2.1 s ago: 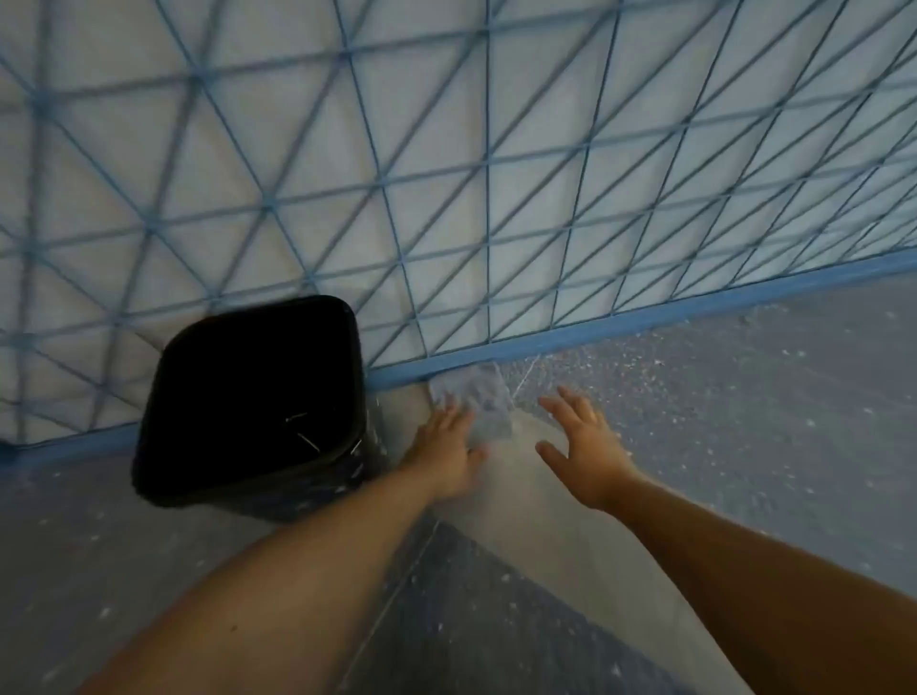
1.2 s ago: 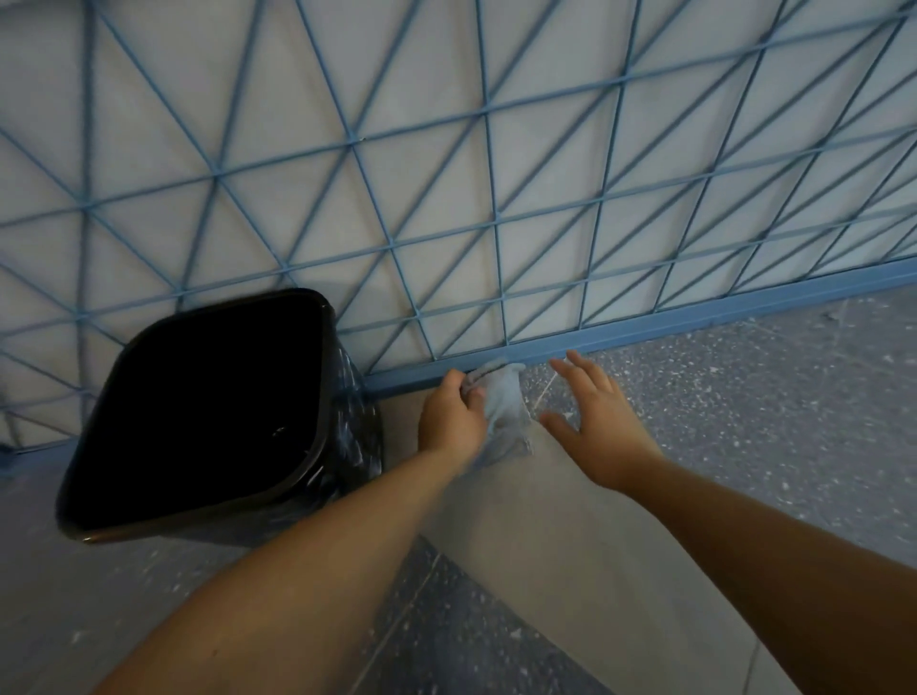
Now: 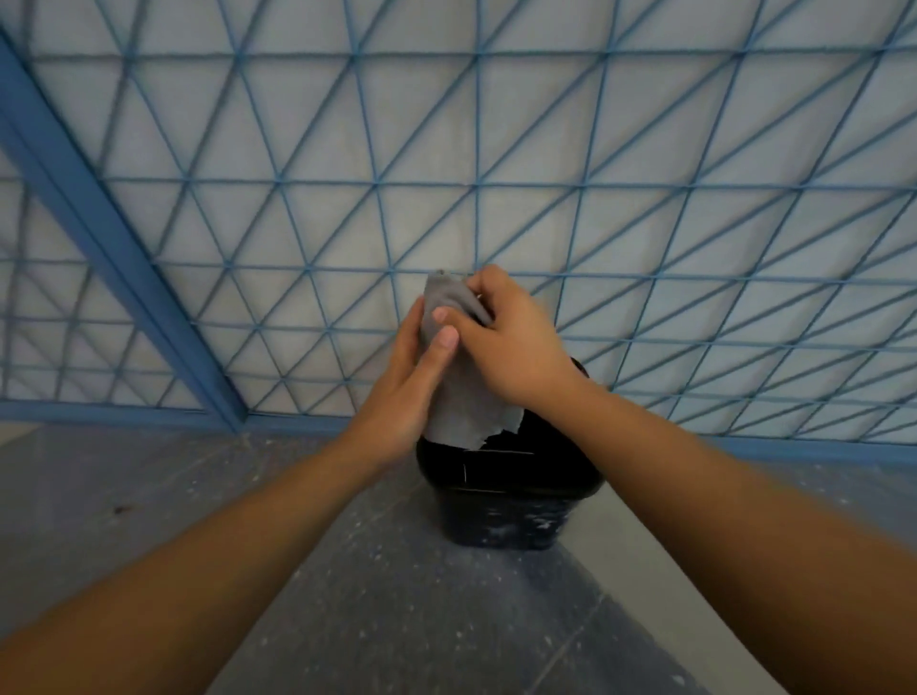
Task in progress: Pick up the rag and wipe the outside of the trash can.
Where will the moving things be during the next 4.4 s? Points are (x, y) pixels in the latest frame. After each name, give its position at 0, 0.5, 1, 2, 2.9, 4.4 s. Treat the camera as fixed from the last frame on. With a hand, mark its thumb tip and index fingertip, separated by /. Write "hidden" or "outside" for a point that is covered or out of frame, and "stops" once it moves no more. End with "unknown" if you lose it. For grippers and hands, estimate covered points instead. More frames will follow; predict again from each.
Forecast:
gray rag: (461, 375) (356, 415) (358, 459) (442, 451) (466, 417) hidden
black trash can: (513, 473) (513, 473) (513, 473) (534, 439) (558, 442) (552, 440)
left hand: (457, 314)/(425, 294) (326, 370)/(364, 367) (322, 418)/(354, 420) (426, 442)/(440, 436) (466, 426)/(478, 415) (457, 417)/(481, 413)
right hand: (439, 307)/(458, 309) (328, 376)/(323, 349) (402, 482)/(429, 441) (462, 490)/(496, 496) (499, 510)/(531, 514) (490, 516)/(522, 520)

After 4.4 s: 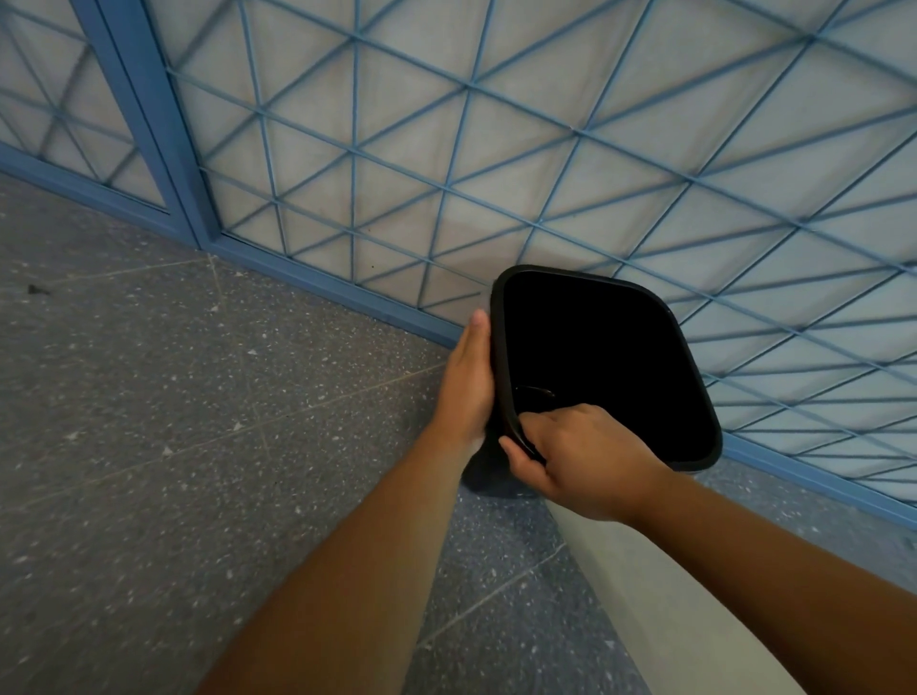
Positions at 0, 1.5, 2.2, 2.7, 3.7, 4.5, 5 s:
gray rag: hidden (474, 358) (476, 340) (474, 321) (468, 306) stops
left hand: (483, 315)/(508, 321) (473, 368)/(492, 357) (477, 352)/(490, 339) (471, 332)/(502, 334) (469, 319)/(498, 324) stops

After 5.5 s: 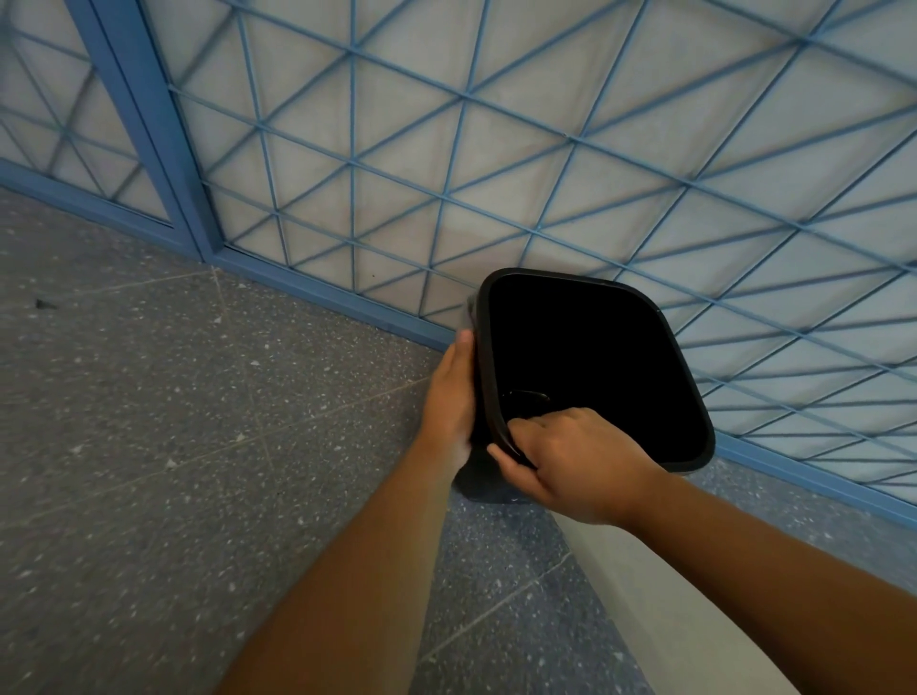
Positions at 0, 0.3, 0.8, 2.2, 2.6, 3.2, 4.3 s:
gray rag: (468, 318) (470, 310) (475, 312) (392, 370) (451, 361) (463, 372) (459, 384)
black trash can: (585, 381) (582, 380) (577, 378) (531, 374) (531, 364) (547, 368) (557, 369)
left hand: (469, 328)/(499, 332) (474, 325)/(505, 333) (473, 322)/(497, 323) (379, 353)/(396, 351) (443, 363)/(453, 354) (456, 373)/(457, 360) (460, 387)/(455, 368)
right hand: (491, 450)/(517, 459) (489, 450)/(515, 460) (493, 449)/(524, 462) (486, 465)/(533, 470) (493, 450)/(526, 470) (498, 457)/(528, 472) (503, 459)/(538, 477)

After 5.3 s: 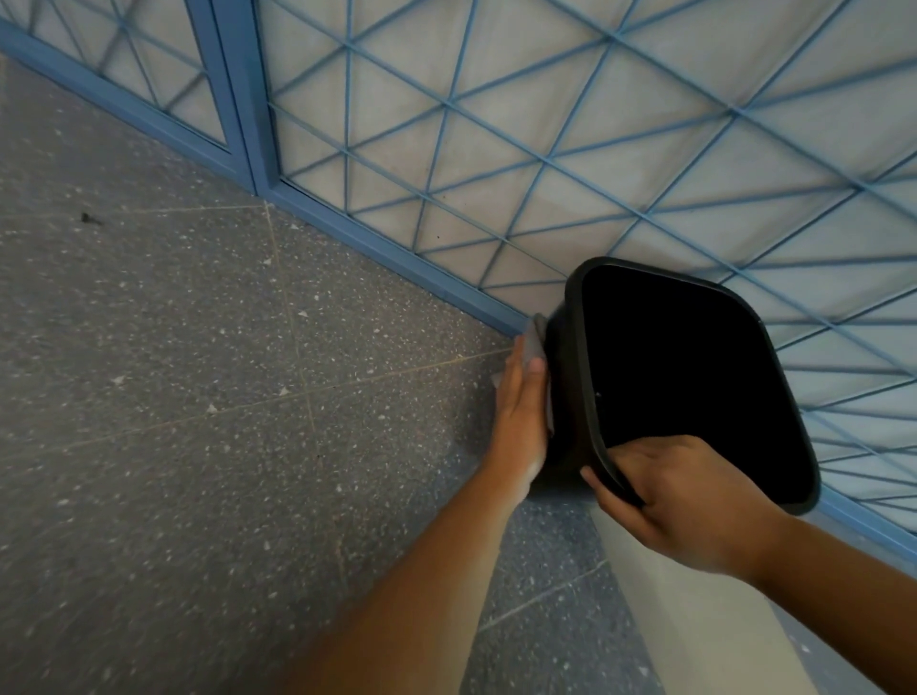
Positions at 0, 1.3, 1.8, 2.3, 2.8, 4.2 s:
gray rag: (536, 351) (539, 333) (535, 319) (516, 351) (540, 326) (522, 366)
left hand: (534, 354)/(525, 328) (544, 331)/(546, 307) (537, 332)/(538, 307) (524, 353)/(524, 337) (539, 328)/(541, 315) (518, 367)/(527, 361)

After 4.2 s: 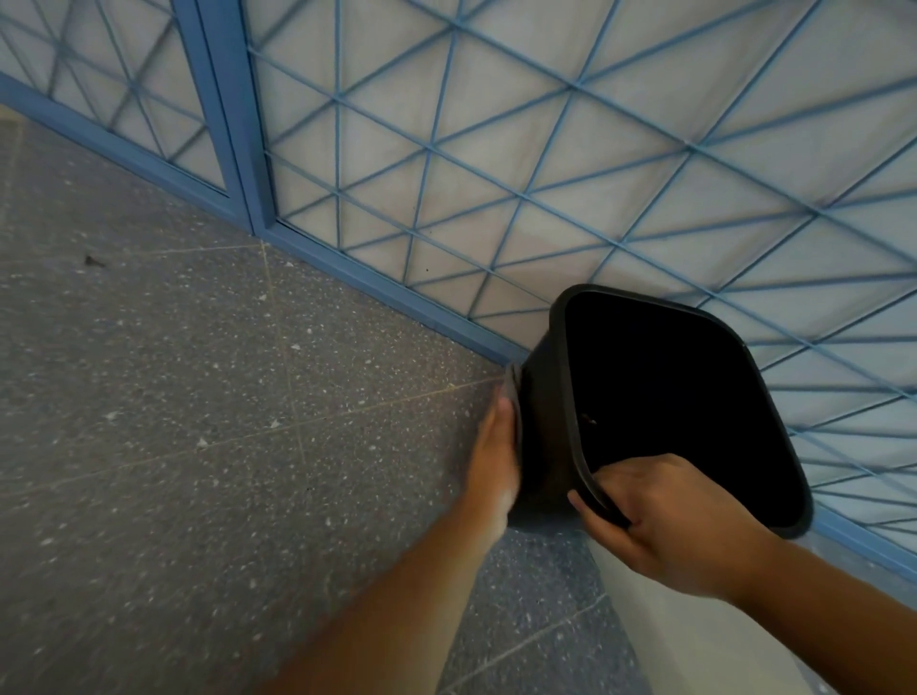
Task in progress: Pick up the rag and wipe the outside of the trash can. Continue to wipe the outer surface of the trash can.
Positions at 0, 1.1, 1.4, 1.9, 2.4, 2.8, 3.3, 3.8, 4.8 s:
gray rag: (512, 394) (539, 384) (523, 355) (445, 369) (438, 397) (460, 415) (522, 400) (536, 357) (527, 369)
black trash can: (659, 408) (664, 422) (663, 428) (671, 464) (608, 431) (659, 445) (651, 437) (636, 415) (638, 410)
left hand: (506, 395)/(517, 389) (541, 403)/(537, 369) (522, 364)/(534, 361) (425, 345)/(441, 349) (425, 366)/(449, 369) (442, 383)/(458, 383) (507, 392)/(527, 379) (527, 370)/(521, 339) (522, 392)/(521, 363)
right hand: (570, 502)/(608, 524) (574, 503)/(605, 525) (573, 498)/(611, 517) (533, 413)/(572, 450) (511, 306)/(533, 329) (576, 508)/(613, 491) (583, 502)/(620, 519) (564, 491)/(591, 508) (549, 483)/(586, 508)

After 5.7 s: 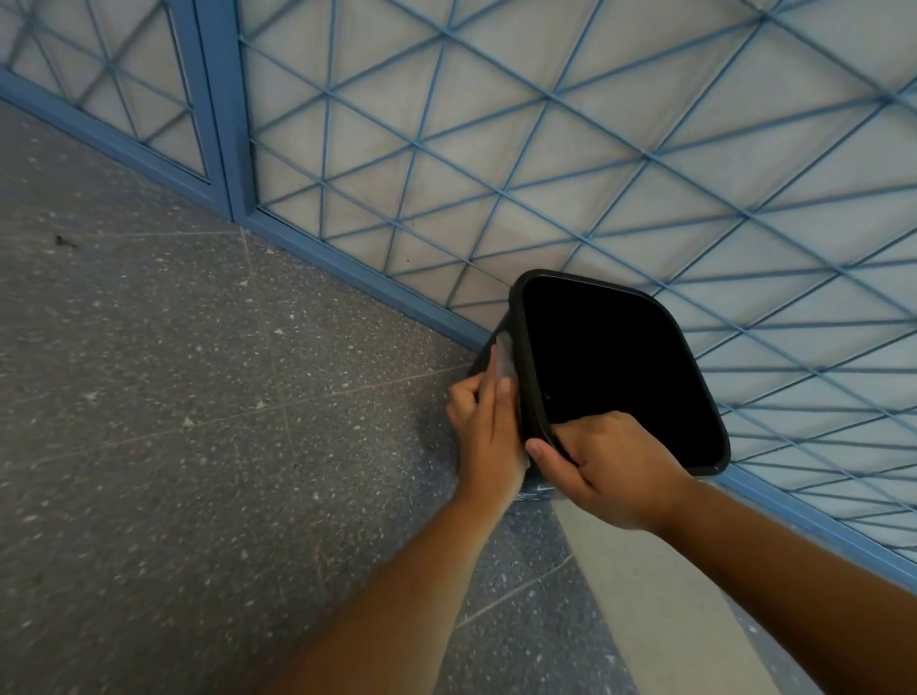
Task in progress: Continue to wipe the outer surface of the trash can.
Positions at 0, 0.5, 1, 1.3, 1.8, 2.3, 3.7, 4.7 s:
gray rag: (504, 358) (504, 353) (501, 368) (512, 370) (498, 388) (494, 386) (507, 336) (490, 331)
left hand: (503, 376)/(502, 363) (499, 368)/(497, 366) (497, 382)/(503, 369) (509, 388)/(502, 372) (498, 407)/(493, 388) (489, 402)/(490, 372) (511, 350)/(526, 354) (474, 331)/(486, 347)

